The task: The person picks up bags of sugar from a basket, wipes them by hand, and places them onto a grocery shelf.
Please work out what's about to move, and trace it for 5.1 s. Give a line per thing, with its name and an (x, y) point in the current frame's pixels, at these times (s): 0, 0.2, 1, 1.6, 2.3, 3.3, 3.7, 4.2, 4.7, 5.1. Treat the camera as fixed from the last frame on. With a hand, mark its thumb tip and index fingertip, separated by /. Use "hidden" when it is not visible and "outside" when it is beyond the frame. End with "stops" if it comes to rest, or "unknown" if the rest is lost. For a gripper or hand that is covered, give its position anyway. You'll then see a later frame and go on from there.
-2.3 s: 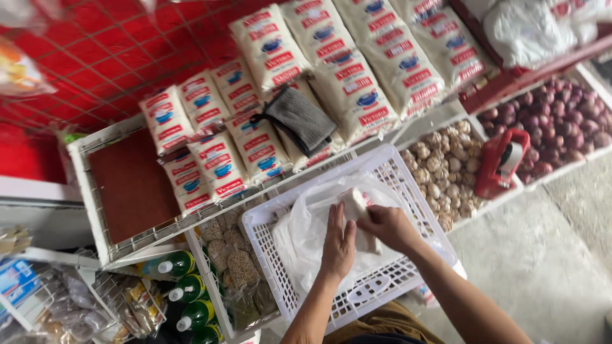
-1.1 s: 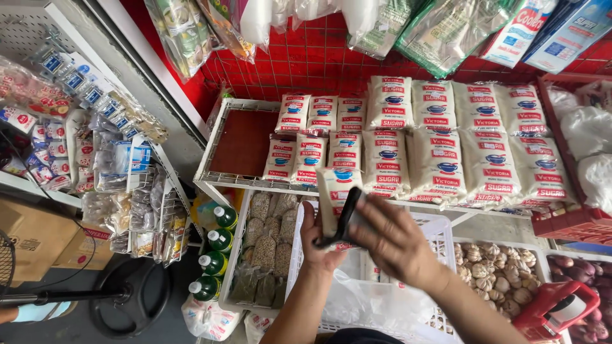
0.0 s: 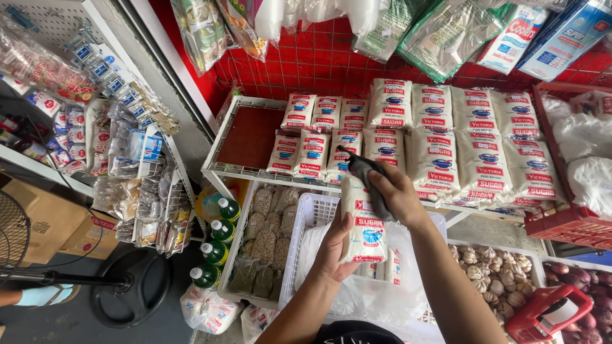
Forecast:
dark gray cloth: (369, 182) (392, 219) (348, 226) (368, 179) (391, 151) stops
small Victoria sugar bag: (363, 218) (364, 213) (362, 196) (359, 208) (325, 199) (347, 217) (354, 229) (350, 213) (339, 208) (331, 206)
left hand: (348, 216)/(358, 191) (345, 208)/(363, 190) (348, 193)/(366, 178) (340, 195)/(365, 184) (315, 193)/(317, 179) (341, 212)/(332, 208) (349, 220)/(332, 228) (346, 210)/(338, 214) (327, 192)/(333, 194) (324, 187)/(326, 190)
right hand: (372, 177)/(366, 168) (388, 194)/(374, 189) (367, 235)/(374, 206) (368, 174)/(363, 152) (349, 175)/(348, 160) (353, 192)/(355, 177) (344, 192)/(361, 196) (354, 186)/(355, 188) (354, 174)/(350, 179) (345, 188)/(346, 189)

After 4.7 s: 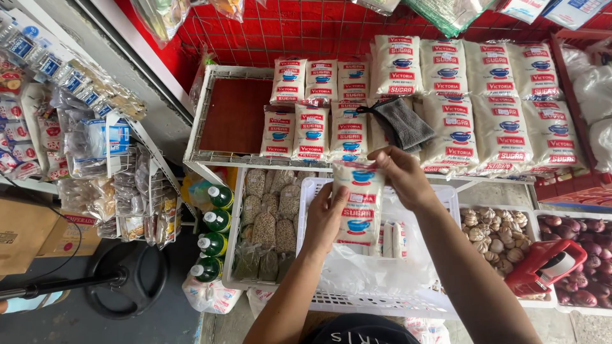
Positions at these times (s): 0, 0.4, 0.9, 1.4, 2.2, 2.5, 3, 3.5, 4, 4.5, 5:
small Victoria sugar bag: (359, 204) (348, 201) (360, 177) (365, 170) (333, 172) (276, 153) (278, 137) (282, 134) (284, 132) (275, 129) (275, 129)
left hand: (344, 187)/(349, 186) (339, 181)/(339, 182) (344, 199)/(338, 193) (345, 195)/(337, 188) (321, 186)/(319, 173) (264, 163)/(262, 152) (265, 140)/(264, 135) (270, 134)/(269, 131) (272, 134)/(261, 130) (272, 131)/(262, 129) (383, 197)/(392, 185)
right hand: (373, 163)/(367, 167) (362, 178)/(361, 177) (373, 173)/(368, 168) (380, 171)/(378, 156) (351, 156)/(348, 149) (330, 148)/(330, 137) (324, 155)/(324, 147) (326, 159)/(325, 151) (329, 164)/(328, 156) (343, 172)/(343, 164) (399, 198)/(396, 195)

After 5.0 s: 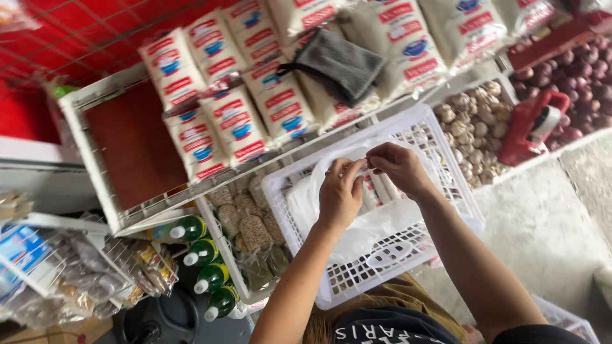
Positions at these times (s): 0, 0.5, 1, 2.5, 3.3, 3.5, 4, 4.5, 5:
dark gray cloth: (338, 66) (338, 66) (338, 66) (366, 242) (380, 134) (409, 178) (406, 180) (332, 260) (331, 130)
small Victoria sugar bag: hidden (396, 178) (396, 184) (390, 199) (439, 295) (426, 275) (424, 218) (351, 205) (358, 228)
left hand: (359, 178)/(362, 161) (381, 198)/(386, 188) (379, 197)/(382, 188) (322, 227)/(381, 184) (437, 340)/(390, 224) (433, 334)/(377, 215) (457, 264)/(425, 223) (321, 234)/(343, 206) (311, 238)/(334, 204)
right hand: (374, 158)/(369, 155) (386, 188)/(403, 178) (401, 183)/(405, 169) (427, 331)/outside (413, 153)/(387, 139) (419, 185)/(385, 179) (457, 203)/(404, 189) outside (347, 159)/(338, 134)

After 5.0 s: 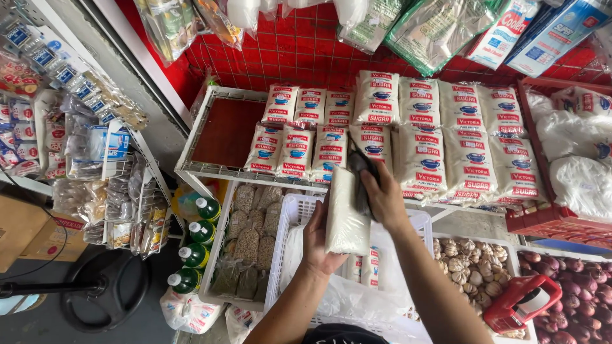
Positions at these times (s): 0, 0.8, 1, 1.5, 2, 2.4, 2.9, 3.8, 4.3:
dark gray cloth: (361, 177) (370, 140) (378, 149) (378, 155) stops
small Victoria sugar bag: (348, 212) (293, 182) (299, 189) (351, 206) (371, 242) (383, 250) (388, 252) (385, 250) (343, 238)
left hand: (319, 201)/(344, 189) (273, 180)/(300, 153) (278, 182)/(305, 164) (319, 199)/(318, 181) (365, 234)/(354, 222) (366, 244)/(362, 242) (376, 280)/(371, 260) (367, 280)/(354, 264) (338, 239)/(334, 223)
right hand: (364, 173)/(366, 163) (360, 155)/(364, 132) (345, 155)/(354, 132) (362, 203)/(357, 186) (382, 229)/(380, 211) (402, 233)/(399, 218) (432, 226)/(424, 215) (381, 212)/(389, 215) (323, 200)/(337, 200)

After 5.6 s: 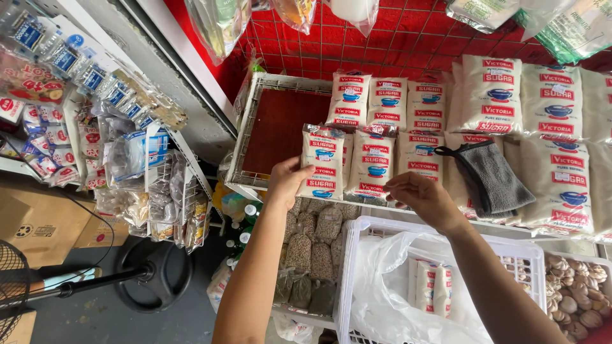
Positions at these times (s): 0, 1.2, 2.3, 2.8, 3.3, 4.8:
left hand: (313, 169)/(312, 159) (322, 161)/(314, 152) (346, 159)/(339, 132) (369, 152)/(358, 130) (384, 159)/(376, 132) (443, 301)/(453, 287)
right hand: (395, 193)/(389, 186) (408, 224)/(402, 217) (409, 240)/(403, 232) (422, 249)/(415, 241) (428, 256)/(420, 248) (436, 296)/(457, 291)

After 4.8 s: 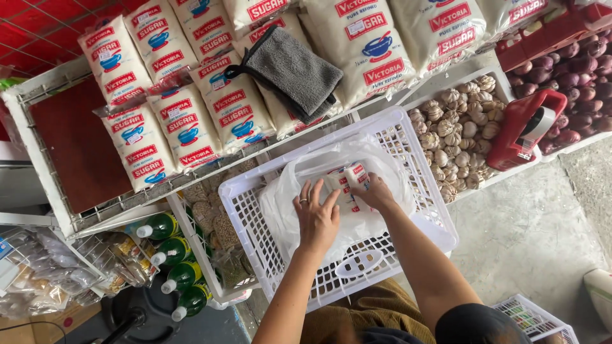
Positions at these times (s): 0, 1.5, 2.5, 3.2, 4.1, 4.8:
dark gray cloth: (292, 73) (259, 91) (271, 286) (298, 150) (323, 195) (284, 298)
small Victoria sugar bag: (360, 183) (272, 297) (270, 252) (283, 300) (289, 256) (265, 296)
left hand: (336, 208)/(337, 190) (230, 327)/(262, 268) (242, 288)/(256, 255) (251, 329)/(249, 279) (247, 272)/(271, 238) (207, 316)/(249, 314)
right hand: (352, 190)/(369, 172) (282, 184)/(256, 153) outside (289, 198)/(269, 186) (313, 231)/(287, 233) outside

